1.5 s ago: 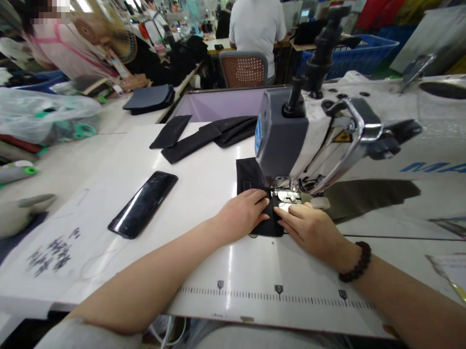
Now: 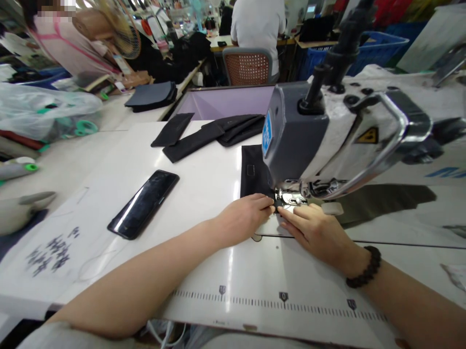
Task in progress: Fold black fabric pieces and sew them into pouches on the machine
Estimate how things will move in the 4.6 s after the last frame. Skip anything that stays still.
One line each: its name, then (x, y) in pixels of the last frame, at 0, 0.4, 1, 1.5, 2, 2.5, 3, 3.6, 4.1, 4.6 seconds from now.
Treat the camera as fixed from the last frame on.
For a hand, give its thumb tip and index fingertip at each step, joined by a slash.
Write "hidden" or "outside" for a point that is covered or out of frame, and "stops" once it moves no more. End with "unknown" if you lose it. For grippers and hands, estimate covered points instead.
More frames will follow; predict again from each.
black folded fabric pouch: (258, 178) (256, 170) (256, 168) (236, 214) (237, 215) (236, 194) (234, 188) (220, 154) stops
left hand: (273, 216)/(272, 213) (273, 207)/(272, 205) (273, 204)/(272, 202) (274, 253)/(274, 244) (274, 246)/(279, 237) (270, 218)/(276, 213) (270, 207)/(274, 204) (247, 189)/(257, 181) (243, 276)/(259, 259) (248, 280)/(265, 266)
right hand: (284, 222)/(279, 210) (284, 222)/(279, 209) (283, 221)/(278, 208) (290, 241)/(283, 232) (287, 246)/(283, 237) (284, 227)/(281, 214) (284, 227)/(280, 214) (325, 206)/(326, 203) (341, 216)/(336, 214) (333, 221)/(311, 212)

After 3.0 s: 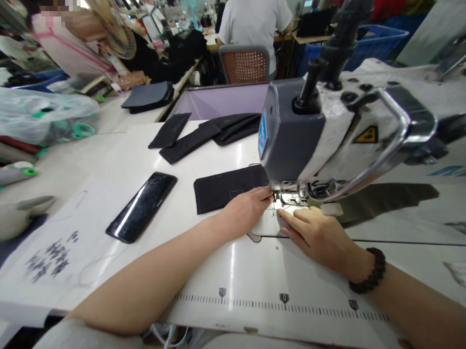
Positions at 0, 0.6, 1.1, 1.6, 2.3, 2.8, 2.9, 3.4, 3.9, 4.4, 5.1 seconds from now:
black folded fabric pouch: (233, 188) (218, 154) stops
black fabric piece with olive reverse side: (382, 202) (382, 202) (382, 202) (382, 202) (389, 203) (402, 212) (401, 245) (278, 298) (247, 258) (248, 251) (251, 253)
left hand: (269, 206)/(274, 204) (246, 189)/(256, 181) (243, 278)/(259, 261) (248, 282)/(265, 267) (249, 287)/(268, 273) (288, 288)/(315, 265) (325, 289)/(362, 268) (235, 321)/(259, 294) (198, 270)/(217, 260) (205, 256)/(205, 223) (208, 258)/(216, 241)
right hand: (283, 227)/(279, 214) (325, 205)/(327, 201) (342, 215)/(336, 213) (333, 220)/(311, 211) (341, 212)/(332, 207) (415, 259)/(400, 241) (412, 314)/(391, 295) outside/(331, 322) (303, 272)/(294, 240) (294, 260)/(286, 241) (294, 262)/(291, 245)

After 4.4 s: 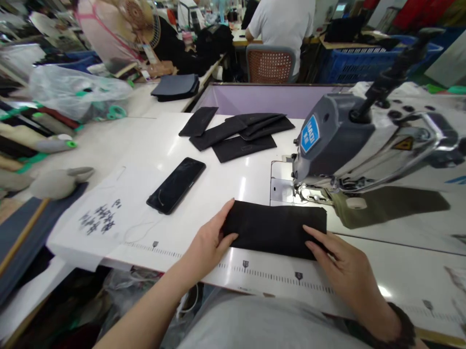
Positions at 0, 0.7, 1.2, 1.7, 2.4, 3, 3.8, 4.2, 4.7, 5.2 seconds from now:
black fabric piece with olive reverse side: (275, 229) (275, 233) (275, 234) (275, 233) (272, 231) (273, 229) (277, 235) (275, 238) (276, 238) (281, 208)
left hand: (233, 231)/(235, 204) (235, 234)/(242, 221) (234, 232)/(241, 222) (235, 233)/(241, 222) (236, 229)/(241, 222) (239, 229)/(241, 221) (252, 232)/(262, 227) (281, 248)/(270, 220) (245, 240)/(238, 209) (286, 208)/(279, 181)
right hand: (311, 243)/(303, 228) (311, 245)/(307, 233) (312, 247)/(309, 237) (312, 249)/(309, 238) (312, 247)/(309, 237) (314, 243)/(309, 232) (310, 239)/(303, 230) (287, 253)/(279, 231) (286, 253)/(276, 229) (295, 251)/(292, 239)

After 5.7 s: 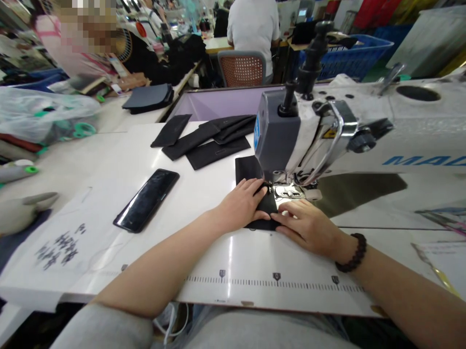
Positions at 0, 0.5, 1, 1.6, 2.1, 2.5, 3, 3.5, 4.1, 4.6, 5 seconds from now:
black fabric piece with olive reverse side: (255, 192) (256, 188) (256, 183) (256, 181) (256, 183) (255, 176) (252, 166) (252, 163) (246, 167) (240, 172) (229, 194)
left hand: (272, 219)/(267, 191) (268, 209)/(267, 192) (269, 207)/(267, 191) (268, 205)/(267, 189) (269, 216)/(268, 217) (267, 210)/(268, 208) (266, 198)/(267, 195) (266, 195)/(268, 191) (266, 201)/(264, 194) (263, 202)/(259, 195) (266, 208)/(264, 202)
right hand: (279, 228)/(272, 218) (278, 221)/(272, 209) (278, 217)/(272, 206) (278, 217)/(272, 205) (277, 227)/(273, 221) (277, 219)/(273, 212) (276, 211)/(272, 201) (277, 210)/(272, 201) (318, 178)/(336, 198) (318, 180)/(327, 198) (312, 183)/(315, 199)

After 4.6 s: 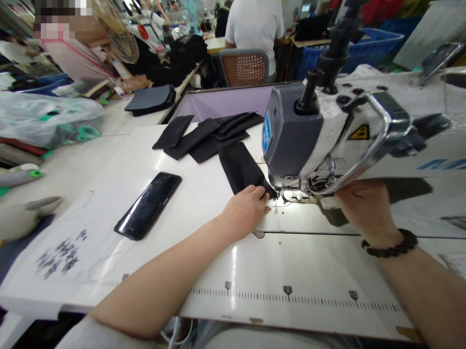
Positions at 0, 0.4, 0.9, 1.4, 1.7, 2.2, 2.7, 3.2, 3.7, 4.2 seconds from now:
black fabric piece with olive reverse side: (245, 174) (234, 198) (238, 220) (237, 218) (237, 218) (239, 214) (239, 203) (238, 186) (237, 183) (233, 232)
left hand: (271, 206)/(266, 199) (274, 213)/(271, 207) (279, 227)/(271, 214) (280, 225)/(273, 212) (280, 223)/(273, 211) (276, 246)/(279, 237) (274, 226)/(279, 219) (271, 207)/(275, 202) (268, 199)/(272, 191) (243, 269)/(259, 250)
right hand: (332, 184)/(343, 204) (326, 188)/(329, 205) (289, 224)/(282, 214) (289, 224)/(283, 213) (289, 222)/(282, 210) (288, 243)/(283, 234) (287, 228)/(282, 218) (286, 222)/(281, 208) (287, 222)/(282, 209) (300, 218)/(295, 216)

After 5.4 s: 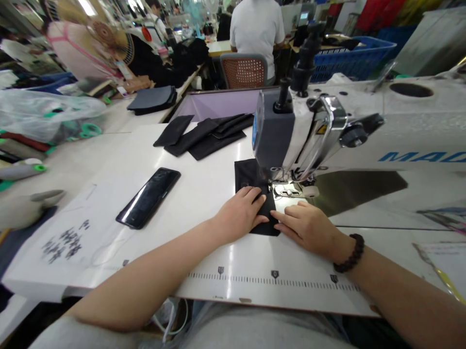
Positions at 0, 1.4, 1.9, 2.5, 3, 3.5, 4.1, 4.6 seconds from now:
black fabric piece with olive reverse side: (255, 196) (254, 186) (254, 180) (252, 166) (250, 163) (234, 210) (234, 208) (233, 192)
left hand: (269, 220)/(265, 197) (267, 206)/(266, 188) (263, 216)/(267, 209) (264, 198)/(266, 193) (265, 196)/(266, 190) (267, 229)/(266, 221) (262, 227)/(268, 220) (260, 209)/(265, 205)
right hand: (277, 226)/(272, 216) (276, 215)/(272, 204) (275, 222)/(271, 213) (273, 212)/(271, 199) (273, 211)/(270, 199) (280, 222)/(275, 214) (277, 228)/(273, 219) (274, 217)/(272, 204)

